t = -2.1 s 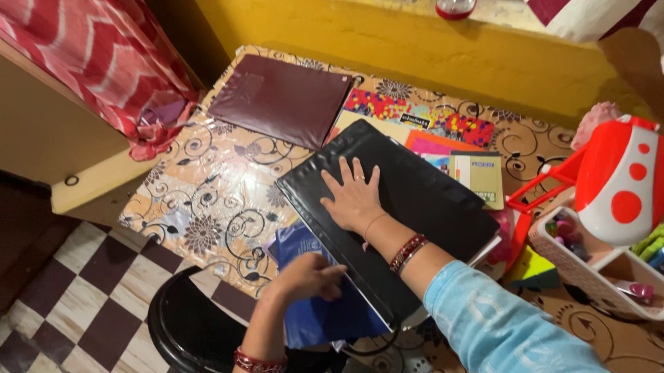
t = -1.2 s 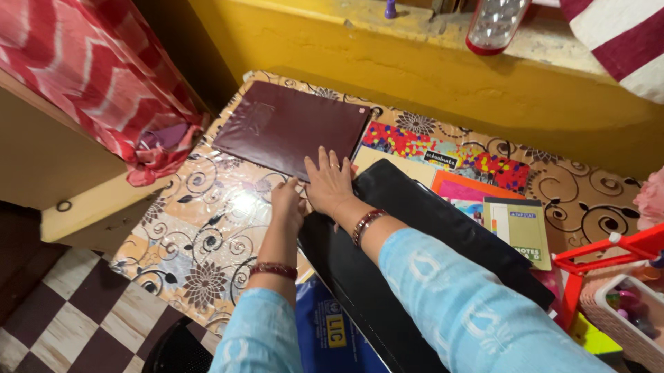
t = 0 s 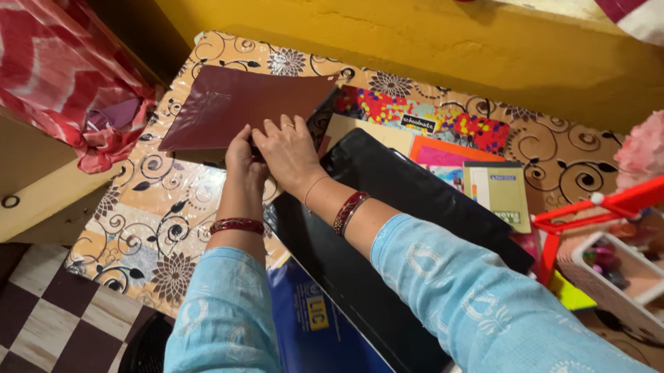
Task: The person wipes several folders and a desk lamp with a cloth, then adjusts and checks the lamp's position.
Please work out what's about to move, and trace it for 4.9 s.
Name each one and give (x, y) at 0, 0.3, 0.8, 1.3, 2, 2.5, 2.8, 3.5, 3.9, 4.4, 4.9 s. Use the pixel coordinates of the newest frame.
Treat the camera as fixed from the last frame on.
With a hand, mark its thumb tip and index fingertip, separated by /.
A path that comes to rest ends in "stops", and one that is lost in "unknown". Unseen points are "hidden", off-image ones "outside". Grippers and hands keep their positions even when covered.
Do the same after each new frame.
maroon folder: (249, 107) (263, 128) (362, 221) (412, 262) (420, 271) (453, 328) stops
white pen organizer basket: (617, 280) (617, 280) (617, 280) (617, 280) (617, 280) (617, 280) (617, 280) (617, 280) (648, 261) (634, 258) (651, 267)
left hand: (247, 124)/(260, 122) (254, 147)/(264, 145) (317, 254)/(311, 230) (368, 320)/(361, 305) (353, 304)/(344, 273) (413, 333)/(391, 293) (505, 353)/(510, 310) (618, 318)/(614, 274) (636, 297)/(626, 265) (631, 292)/(609, 266) (617, 285)/(597, 267)
right hand: (269, 144)/(265, 134) (271, 182)/(268, 162) (302, 265)/(306, 230) (346, 311)/(340, 261) (356, 321)/(350, 278) (429, 354)/(417, 315) outside/(533, 349) (649, 325)/(636, 310) (621, 286)/(615, 277) (633, 279)/(636, 261) outside

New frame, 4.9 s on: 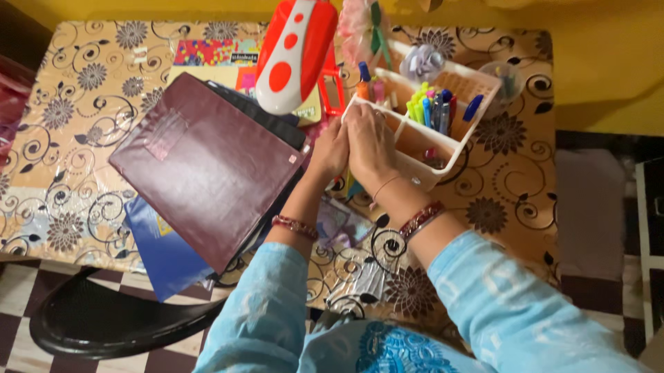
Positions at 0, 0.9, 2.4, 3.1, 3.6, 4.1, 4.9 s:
white pen organizer basket: (420, 119) (392, 139) (164, 182) (69, 211) (8, 216) (20, 221) (35, 225)
left hand: (345, 124)/(347, 120) (294, 155)/(318, 148) (142, 240)/(160, 220) (90, 255)/(102, 239) (60, 262)/(57, 251) (61, 257)/(68, 242) (84, 243)/(95, 241)
right hand: (352, 120)/(351, 115) (318, 178)/(303, 156) (148, 255)/(132, 250) (105, 272)/(94, 271) (101, 255)/(70, 253) (121, 252)/(76, 246) (116, 236)/(79, 223)

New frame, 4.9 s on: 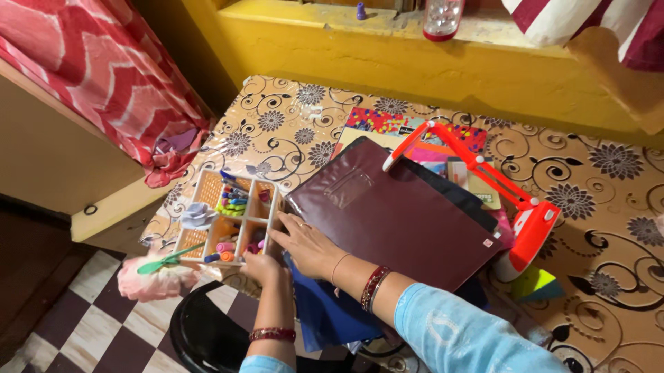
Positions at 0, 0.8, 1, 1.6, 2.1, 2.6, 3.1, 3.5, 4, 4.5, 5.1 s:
white pen organizer basket: (230, 221) (253, 222) stops
red and white desk lamp: (475, 163) (475, 163) (475, 163) (487, 153) (507, 146) (519, 160) (541, 160) (543, 152) (402, 139) (353, 160) (327, 163)
left hand: (244, 247)/(246, 247) (368, 178)/(353, 165) (390, 164)/(370, 155) (405, 148)/(402, 139) (431, 129)/(423, 117) (435, 146)/(430, 130) (459, 139)/(443, 124) (451, 131)/(433, 121) (352, 107)/(317, 110) (327, 128)/(301, 135) (252, 143)/(231, 129)
right hand: (293, 252)/(270, 231) (380, 190)/(372, 167) (406, 178)/(401, 154) (423, 158)/(412, 134) (443, 119)/(432, 107) (454, 128)/(443, 125) (478, 129)/(461, 123) (469, 123)/(452, 116) (395, 155)/(435, 65) (329, 208)/(340, 133) (329, 170)/(286, 129)

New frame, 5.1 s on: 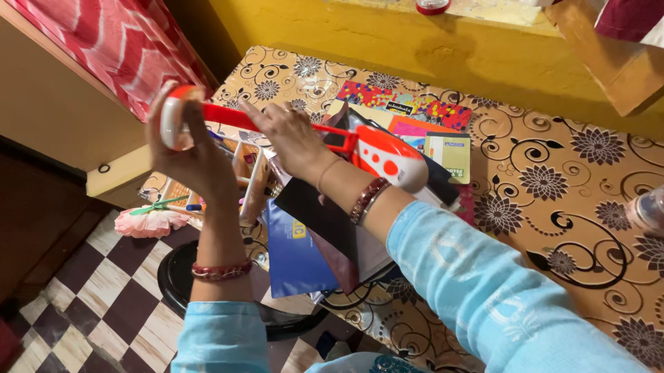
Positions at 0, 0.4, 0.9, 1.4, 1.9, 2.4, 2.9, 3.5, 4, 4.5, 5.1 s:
red and white desk lamp: (280, 126) (208, 126) (269, 142) (267, 127) (259, 130) (252, 151) (250, 160) (288, 170) (310, 174) (321, 171) (330, 184)
left hand: (188, 97)/(171, 85) (169, 47)/(138, 33) (246, 82)/(222, 54) (257, 90)/(234, 70) (264, 93)/(235, 75) (257, 115)/(218, 91) (259, 119)/(254, 110) (306, 160)/(273, 137) (350, 191)/(294, 173) (365, 209)/(332, 186) (354, 197)/(324, 172)
right hand: (288, 134)/(246, 94) (229, 146)/(185, 97) (259, 157)/(252, 102) (262, 162)/(253, 113) (266, 165)/(253, 132) (263, 158)/(264, 119) (288, 183)/(292, 134) (345, 212)/(337, 178) (380, 231)/(365, 207) (386, 234)/(365, 206) (378, 226)/(364, 200)

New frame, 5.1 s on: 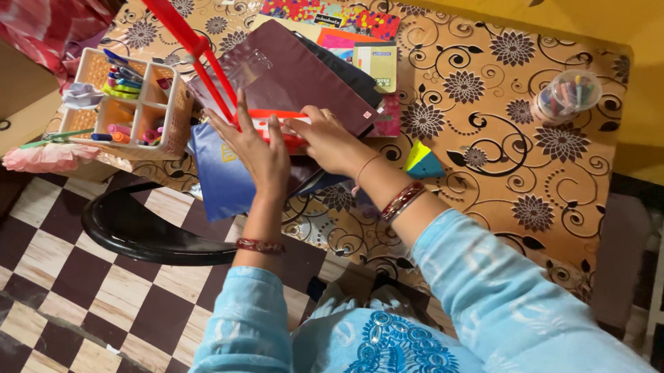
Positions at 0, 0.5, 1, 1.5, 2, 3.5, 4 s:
red and white desk lamp: (213, 73) (258, 85) (274, 83) (274, 83) (274, 83) (218, 97) (230, 107)
purple patterned cloth: (363, 199) (363, 199) (363, 199) (363, 199) (370, 178) (306, 164) (284, 180)
left hand: (274, 113)/(236, 89) (284, 122)/(249, 100) (309, 124)/(288, 91) (358, 171)/(321, 160) (363, 184)/(344, 166) (227, 127)/(219, 108) (261, 130)/(240, 118)
right hand: (304, 142)/(286, 117) (303, 137)/(295, 134) (313, 122)/(297, 98) (341, 150)/(324, 125) (357, 180)/(349, 162) (243, 153)/(241, 132) (254, 153)/(266, 153)

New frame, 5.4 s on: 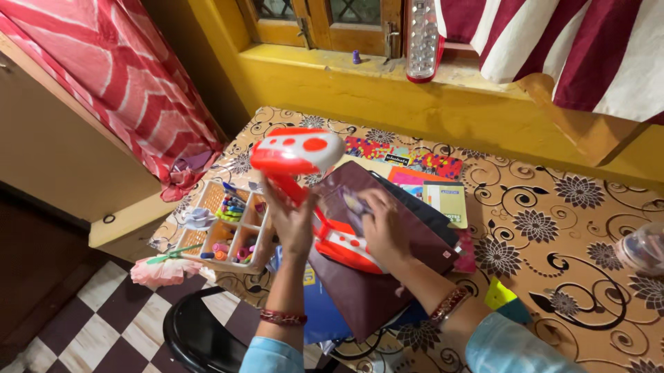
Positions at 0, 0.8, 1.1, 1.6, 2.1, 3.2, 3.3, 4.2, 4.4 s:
red and white desk lamp: (303, 197) (312, 174) (303, 175) (315, 189) (267, 119) (289, 191) (293, 188) (268, 178) (273, 176)
purple patterned cloth: (356, 207) (316, 116) (298, 96) (263, 115) (252, 171) (276, 105) (288, 116) (272, 194) (284, 215)
left hand: (321, 192)/(273, 166) (284, 123)/(282, 112) (267, 116)/(282, 99) (220, 86)/(273, 86) (221, 85)/(268, 110) (256, 118)/(255, 104) (257, 120)/(249, 106) (218, 145)/(238, 133) (230, 163)/(244, 147)
right hand: (369, 213)/(359, 198) (325, 126)/(318, 107) (304, 117)/(293, 90) (282, 129)/(262, 102) (271, 155)/(265, 156) (284, 123)/(276, 123) (280, 148)/(275, 137) (284, 202)/(268, 176) (290, 225)/(291, 213)

